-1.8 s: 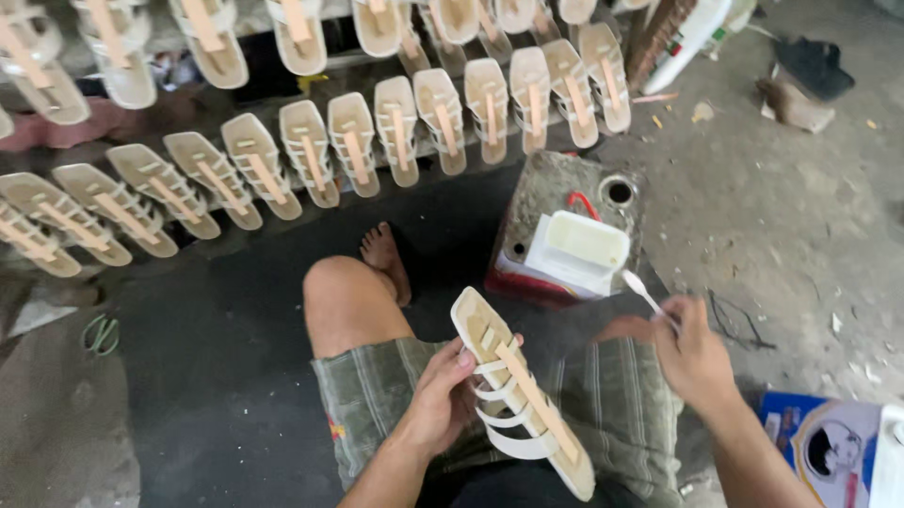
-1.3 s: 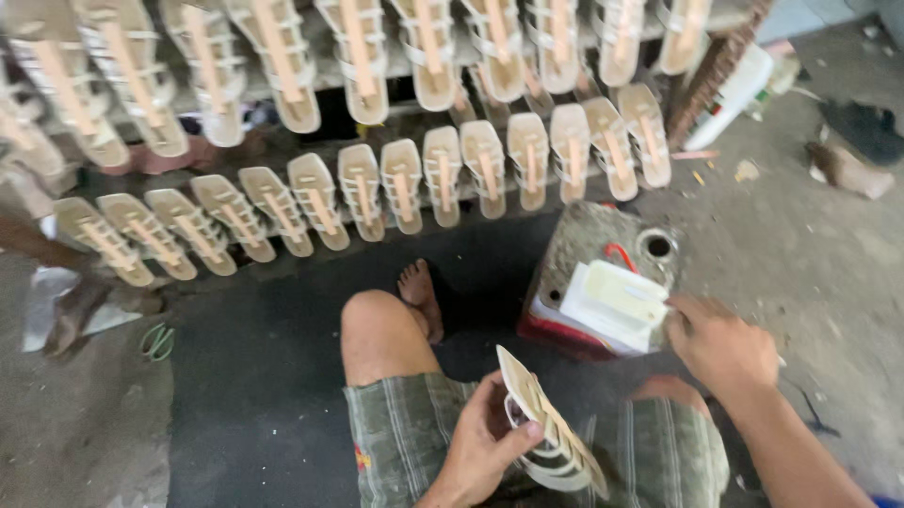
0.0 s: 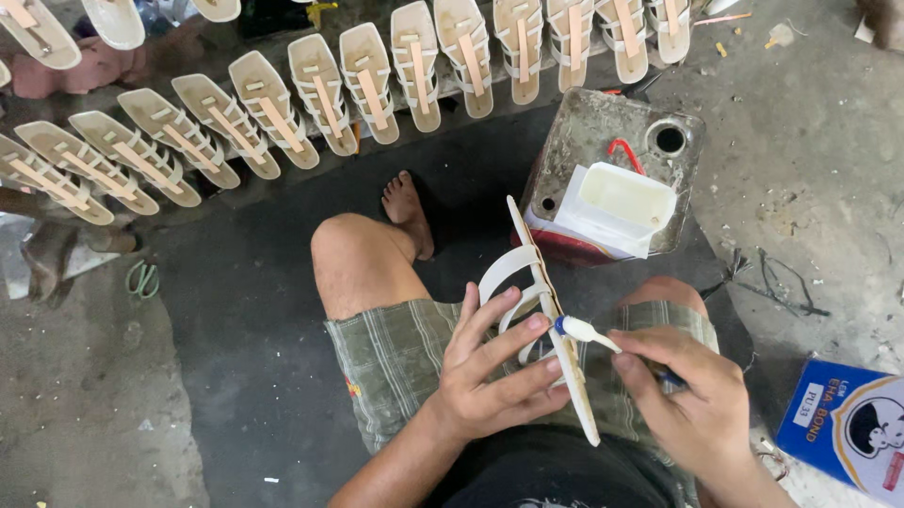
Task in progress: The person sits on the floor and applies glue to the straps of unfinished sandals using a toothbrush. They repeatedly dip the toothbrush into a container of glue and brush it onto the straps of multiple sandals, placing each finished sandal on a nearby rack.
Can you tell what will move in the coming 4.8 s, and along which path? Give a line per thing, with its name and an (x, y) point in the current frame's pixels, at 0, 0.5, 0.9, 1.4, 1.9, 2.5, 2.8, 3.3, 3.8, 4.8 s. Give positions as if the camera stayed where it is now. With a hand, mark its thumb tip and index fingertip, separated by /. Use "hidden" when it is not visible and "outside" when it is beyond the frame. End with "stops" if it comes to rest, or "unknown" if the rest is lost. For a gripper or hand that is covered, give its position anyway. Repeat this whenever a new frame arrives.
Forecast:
white and blue toothbrush: (621, 351) (626, 377) (620, 378) (621, 379) (630, 378) (641, 349) (641, 366) (653, 351) (663, 381) (666, 278)
white strappy sandal with tan underside: (548, 317) (546, 318) (553, 321) (562, 330) (576, 352) (594, 360) (592, 360) (590, 383) (587, 393) (525, 385)
left hand: (571, 385)/(559, 365) (571, 385)/(553, 361) (579, 398)/(563, 370) (583, 401)/(560, 351) (588, 413)/(569, 337) (597, 429)/(581, 326) (597, 422)/(582, 313) (572, 387)/(586, 291) (564, 383)/(582, 289) (462, 296)/(547, 313)
right hand: (623, 361)/(625, 341) (625, 383)/(623, 363) (621, 385)/(619, 363) (628, 389)/(629, 368) (631, 384)/(630, 366) (642, 360)/(645, 343) (637, 371)/(641, 356) (649, 356)/(660, 339) (666, 380)/(671, 363) (659, 286)/(655, 269)

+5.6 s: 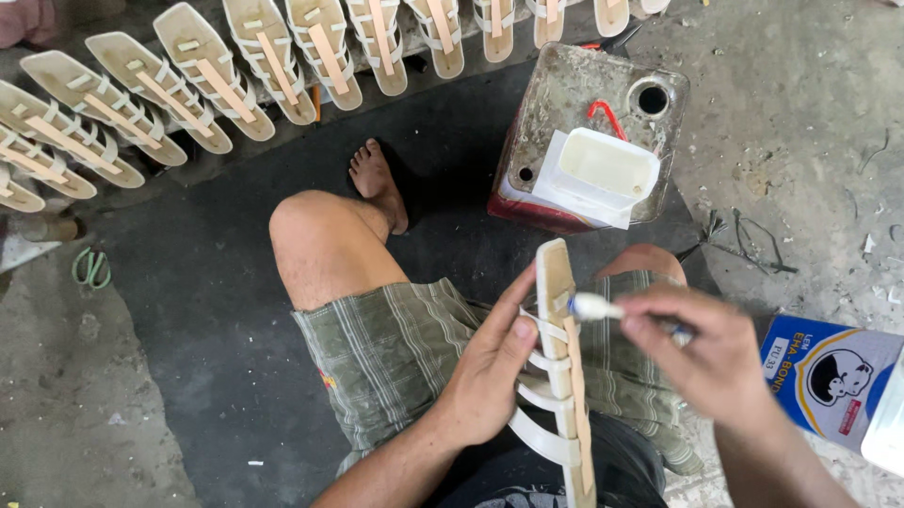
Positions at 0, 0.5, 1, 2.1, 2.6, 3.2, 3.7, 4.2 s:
white and blue toothbrush: (633, 316) (629, 347) (641, 334) (633, 366) (612, 337) (700, 211) (624, 331) (632, 343)
white strappy sandal with tan underside: (562, 378) (567, 379) (575, 387) (574, 388) (548, 390) (544, 372) (571, 379) (573, 380)
left hand: (527, 322)/(536, 269) (533, 323)/(541, 263) (551, 341)/(554, 274) (535, 367)/(544, 287) (493, 309)/(533, 286) (496, 310)/(500, 256) (544, 348)/(532, 269) (545, 347)/(536, 269)
right hand: (632, 322)/(624, 300) (626, 353)/(628, 337) (646, 340)/(651, 322) (632, 372)/(623, 351) (614, 340)/(610, 333) (666, 198)/(669, 188) (625, 343)/(623, 324) (638, 350)/(637, 331)

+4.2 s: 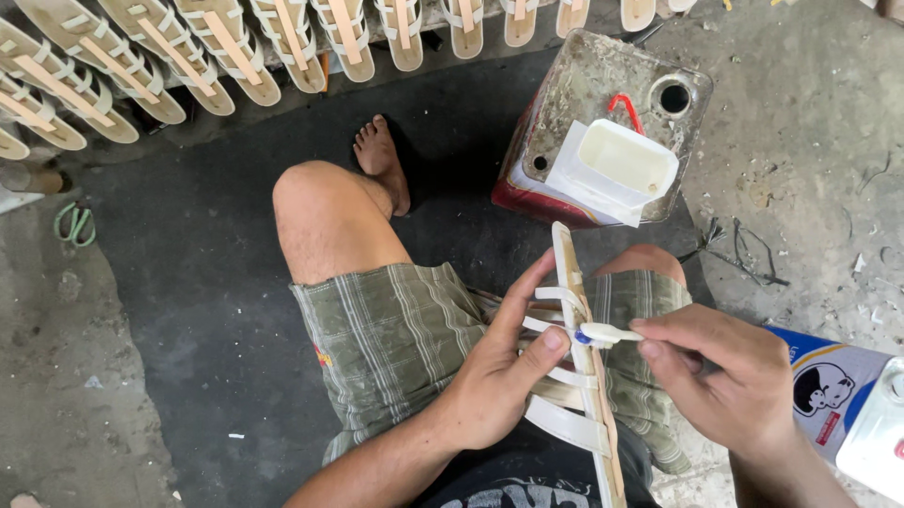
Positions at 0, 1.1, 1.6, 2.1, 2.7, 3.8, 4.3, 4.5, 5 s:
white and blue toothbrush: (643, 337) (656, 362) (650, 388) (705, 193) (635, 345) (642, 361) (654, 382) (657, 373) (656, 385)
white strappy sandal with tan underside: (585, 370) (581, 358) (576, 356) (539, 346) (564, 355) (574, 355) (558, 331) (564, 335) (565, 344)
left hand: (560, 333)/(553, 255) (563, 374)/(538, 269) (550, 364)/(527, 260) (498, 297)/(510, 251) (539, 332)/(520, 242) (572, 406)/(515, 246) (573, 427)/(497, 254) (576, 428)/(507, 253) (568, 401)/(508, 240)
right hand: (648, 345)/(649, 326) (661, 370)/(665, 347) (654, 409)/(649, 388) (664, 173)/(664, 166) (634, 353)/(624, 334) (643, 372)/(646, 351) (657, 393)/(655, 365) (660, 385)/(659, 360) (660, 392)/(654, 367)

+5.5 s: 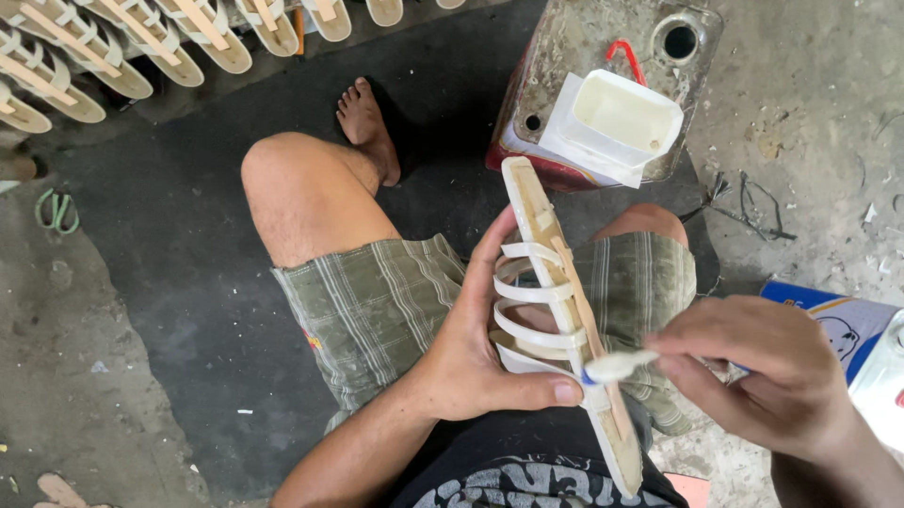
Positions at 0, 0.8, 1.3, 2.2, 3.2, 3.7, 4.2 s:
white and blue toothbrush: (658, 356) (714, 223) (740, 159) (708, 149) (627, 311) (642, 311) (650, 316)
white strappy sandal with tan underside: (568, 325) (595, 219) (557, 204) (524, 249) (536, 263) (540, 262) (545, 270)
left hand: (569, 391)/(512, 211) (596, 276)/(587, 200) (565, 255)/(525, 164) (524, 282)/(505, 242) (539, 294)/(552, 325) (550, 296)/(568, 339) (552, 301)/(564, 344)
right hand: (666, 365)/(664, 339) (630, 202)/(642, 202) (701, 145)/(700, 139) (686, 139)/(682, 124) (634, 321)/(633, 300) (652, 319)/(658, 298) (648, 329)/(655, 308)

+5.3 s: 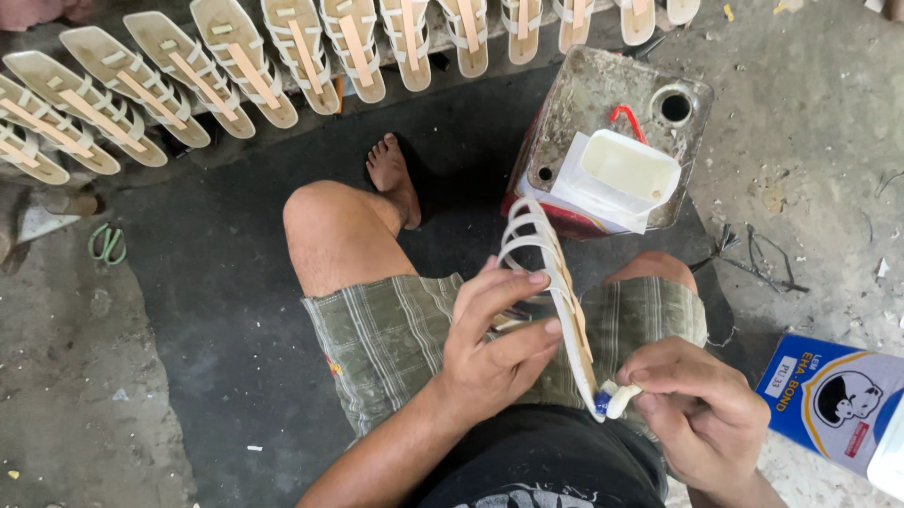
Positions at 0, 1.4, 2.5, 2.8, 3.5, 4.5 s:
white and blue toothbrush: (638, 389) (672, 305) (677, 355) (684, 335) (677, 373) (698, 253)
white strappy sandal with tan underside: (561, 308) (604, 363) (596, 366) (601, 368) (593, 369) (541, 336)
left hand: (564, 337)/(559, 330) (593, 376)/(598, 262) (586, 352)/(581, 254) (586, 357)/(584, 260) (581, 364)/(570, 262) (525, 322)/(518, 255)
right hand: (640, 391)/(639, 376) (668, 312)/(678, 296) (686, 353)/(688, 339) (686, 336)/(696, 324) (687, 370)/(686, 355) (705, 265)/(703, 251)

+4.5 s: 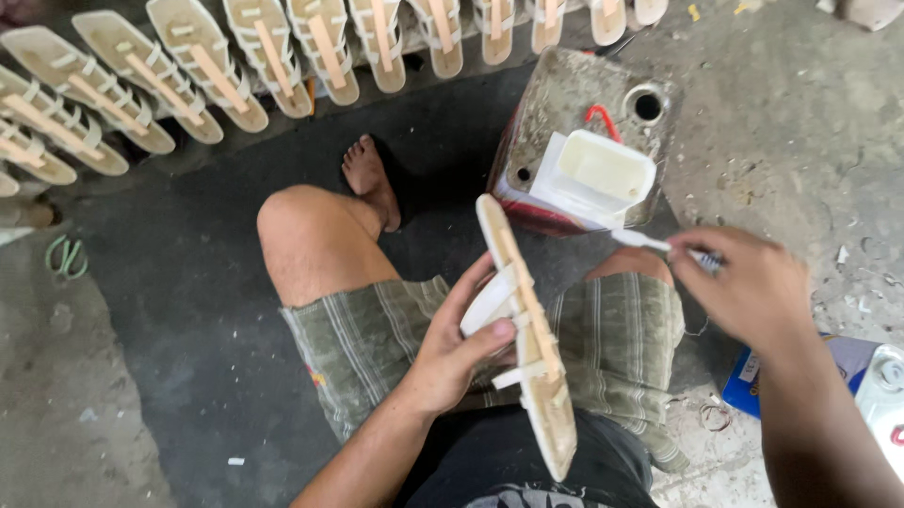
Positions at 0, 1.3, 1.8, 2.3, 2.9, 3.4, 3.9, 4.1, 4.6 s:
white and blue toothbrush: (671, 248) (623, 373) (627, 392) (624, 417) outside hidden hidden outside (742, 258)
white strappy sandal with tan underside: (523, 336) (547, 338) (545, 335) (485, 388) outside outside hidden hidden hidden
left hand: (506, 324)/(497, 256) (546, 356)/(513, 254) (540, 352)/(505, 252) (489, 317)/(542, 341) (452, 126)/(440, 107) (539, 62)/(496, 38) (539, 20)/outside outside unknown
right hand: (678, 259)/(676, 246) (620, 378)/(619, 358) (628, 401)/(627, 380) (603, 413)/(635, 398) outside unknown

